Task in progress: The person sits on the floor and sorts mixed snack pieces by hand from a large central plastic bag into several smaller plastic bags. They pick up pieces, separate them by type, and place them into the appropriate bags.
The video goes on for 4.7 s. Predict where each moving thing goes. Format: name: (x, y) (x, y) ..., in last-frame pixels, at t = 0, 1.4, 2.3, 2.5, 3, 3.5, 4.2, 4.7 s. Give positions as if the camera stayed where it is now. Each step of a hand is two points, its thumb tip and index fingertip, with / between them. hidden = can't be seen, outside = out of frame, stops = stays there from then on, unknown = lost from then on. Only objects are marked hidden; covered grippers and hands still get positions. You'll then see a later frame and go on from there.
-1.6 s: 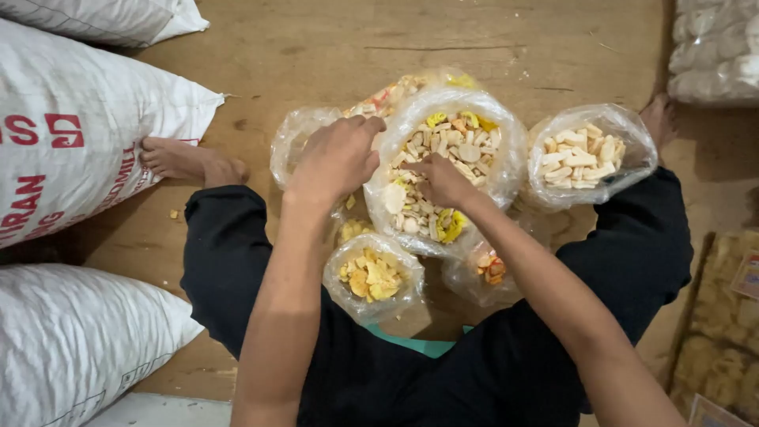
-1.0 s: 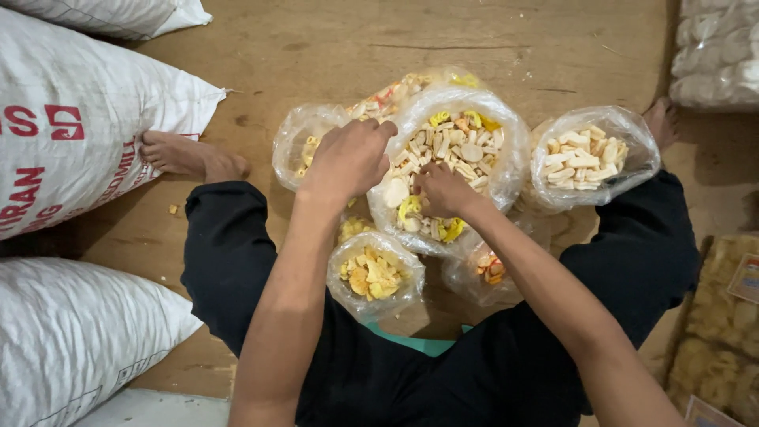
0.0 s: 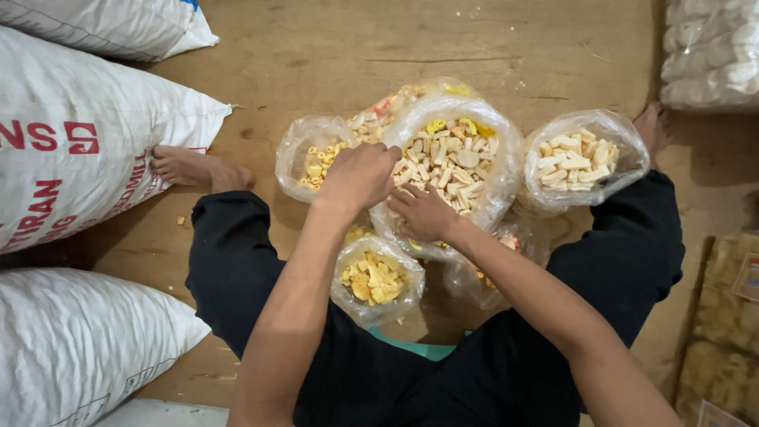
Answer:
small orange-yellow snack rings: hidden hidden hidden hidden (413, 173) (438, 164) (433, 151) (407, 165)
left hand: (386, 182)/(389, 164) (383, 179)/(384, 162) (386, 177)/(387, 164) (387, 178)/(387, 165) (386, 178)/(387, 160) (426, 182)/(425, 165) (395, 181)/(395, 144) (410, 180)/(403, 170)
right hand: (402, 230)/(388, 205) (428, 199)/(433, 195) (397, 203)/(402, 197) (398, 203)/(404, 199) (413, 183)/(417, 172) (448, 167)/(444, 168) (441, 154)/(432, 155) (417, 169)/(408, 170)

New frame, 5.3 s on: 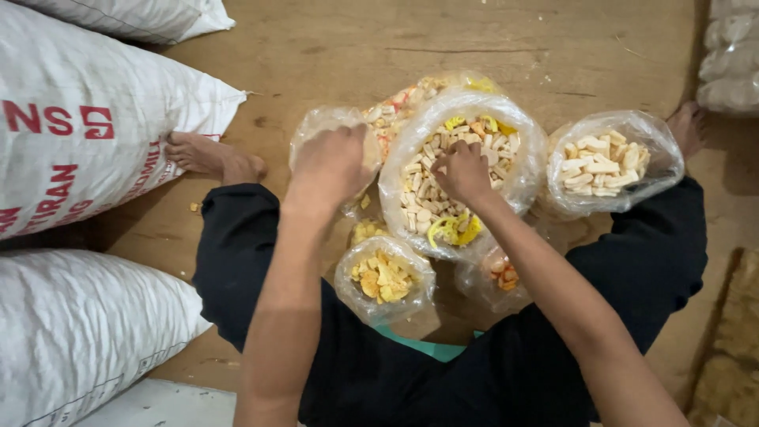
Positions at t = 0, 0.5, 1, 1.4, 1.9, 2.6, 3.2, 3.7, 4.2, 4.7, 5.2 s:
left hand: (364, 174)/(360, 136) (391, 172)/(386, 158) (398, 179)/(394, 167) (393, 181)/(388, 168) (393, 186)/(387, 166) (408, 242)/(410, 213) (390, 239)/(390, 226) (417, 219)/(419, 206) (413, 218)/(414, 206) (420, 214)/(423, 214) (410, 228)/(413, 206)
right hand: (436, 175)/(435, 171) (419, 177)/(425, 176) (424, 176)/(430, 177) (440, 169)/(441, 168) (472, 168)/(459, 157) (524, 222)/(510, 201) (494, 228)/(482, 213) (463, 206)/(453, 197) (471, 208)/(466, 194) (641, 149)/(667, 132) (489, 214)/(484, 200)

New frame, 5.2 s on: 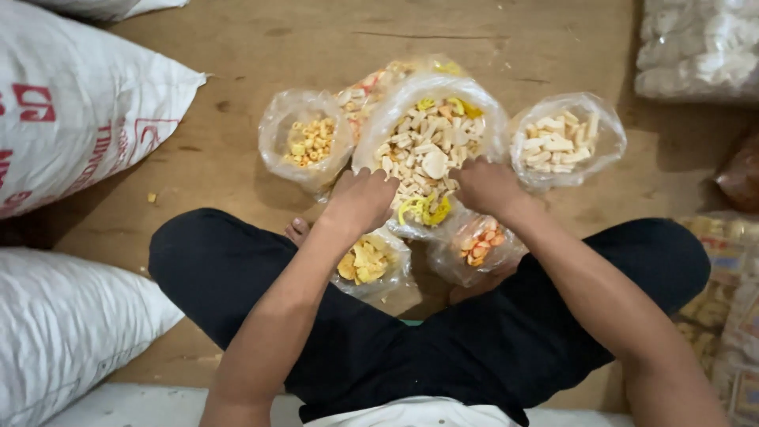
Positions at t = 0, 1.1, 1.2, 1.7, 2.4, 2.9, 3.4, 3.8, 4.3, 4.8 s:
left hand: (387, 211)/(389, 189) (366, 212)/(361, 189) (373, 212)/(370, 185) (380, 216)/(376, 190) (374, 210)/(372, 185) (396, 222)/(396, 209) (391, 226)/(395, 228) (432, 209)/(425, 186) (481, 214)/(485, 173) (408, 219)/(402, 182)
right hand: (461, 195)/(456, 182) (509, 150)/(503, 136) (552, 146)/(544, 130) (557, 158)/(545, 142) (435, 199)/(422, 193) (512, 147)/(505, 134) (591, 155)/(594, 140) (517, 173)/(509, 152) (486, 181)/(482, 173) (612, 144)/(614, 125)

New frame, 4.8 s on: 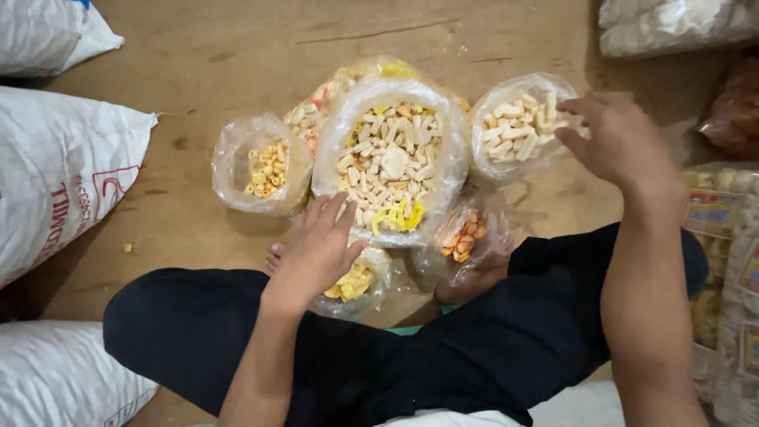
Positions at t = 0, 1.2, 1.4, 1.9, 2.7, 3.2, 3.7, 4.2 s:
large round white cracker: (394, 161) (394, 161) (394, 161) (394, 161) (394, 161) (394, 161) (394, 161) (378, 170)
curly yellow cracker: (388, 217) (388, 217) (388, 217) (388, 217) (392, 216) (355, 158) hidden hidden
left hand: (364, 242)/(353, 204) (346, 241)/(339, 223) (350, 243)/(343, 225) (361, 248)/(351, 228) (382, 246)/(373, 248) (362, 210)/(353, 177) (353, 233)/(347, 207) (348, 233)/(342, 211)
right hand: (560, 131)/(562, 109) (409, 197)/(391, 188) (407, 197)/(392, 189) (407, 195)/(406, 194) (552, 116)/(555, 95) (461, 170)/(453, 159) (414, 182)/(406, 174) (400, 193)/(397, 189)

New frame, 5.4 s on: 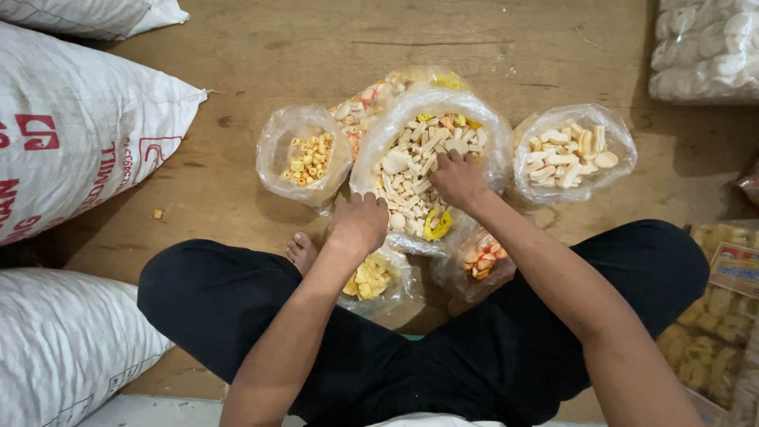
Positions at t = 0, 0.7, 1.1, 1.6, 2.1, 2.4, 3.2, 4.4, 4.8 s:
left hand: (378, 225)/(376, 207) (379, 223)/(377, 207) (382, 230)/(376, 207) (390, 232)/(384, 205) (390, 228)/(385, 201) (390, 229)/(385, 202) (383, 232)/(377, 204) (441, 206)/(435, 169) (452, 204)/(448, 168)
right hand: (436, 183)/(437, 183) (453, 183)/(448, 184) (444, 188)/(440, 180) (457, 170)/(456, 156) (595, 138)/(604, 129) (573, 148)/(576, 135) (447, 188)/(451, 183) (452, 199)/(430, 187) (473, 188)/(459, 175)

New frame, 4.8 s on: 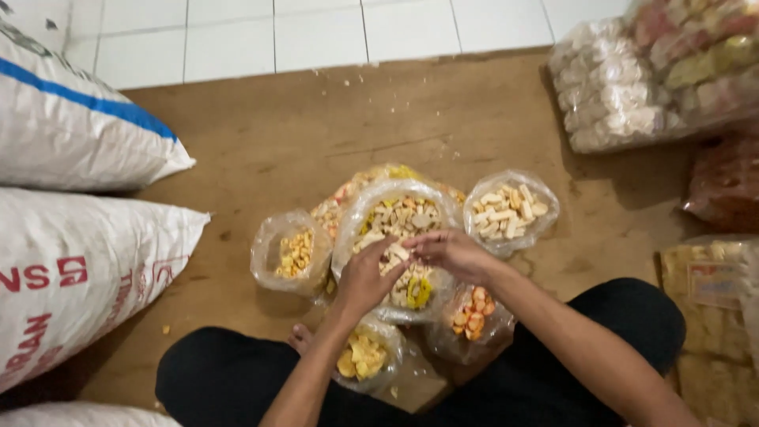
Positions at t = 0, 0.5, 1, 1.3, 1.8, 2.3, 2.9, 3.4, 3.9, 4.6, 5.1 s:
bunch of cream snack sticks: (398, 253) (402, 246) (408, 244) (494, 218) (498, 219) hidden hidden hidden hidden hidden hidden
left hand: (407, 267)/(398, 238) (405, 265)/(393, 234) (414, 268)/(404, 230) (411, 273)/(400, 232) (398, 294)/(398, 249) (381, 309)/(375, 273) (383, 309)/(375, 277) (375, 309)/(366, 280) stops
right hand: (416, 249)/(404, 242) (417, 245)/(413, 233) (409, 259)/(409, 247) (479, 226)/(485, 219) (499, 231)/(504, 226) (496, 226)/(501, 221) (416, 279)/(400, 261) (414, 286)/(408, 269) stops

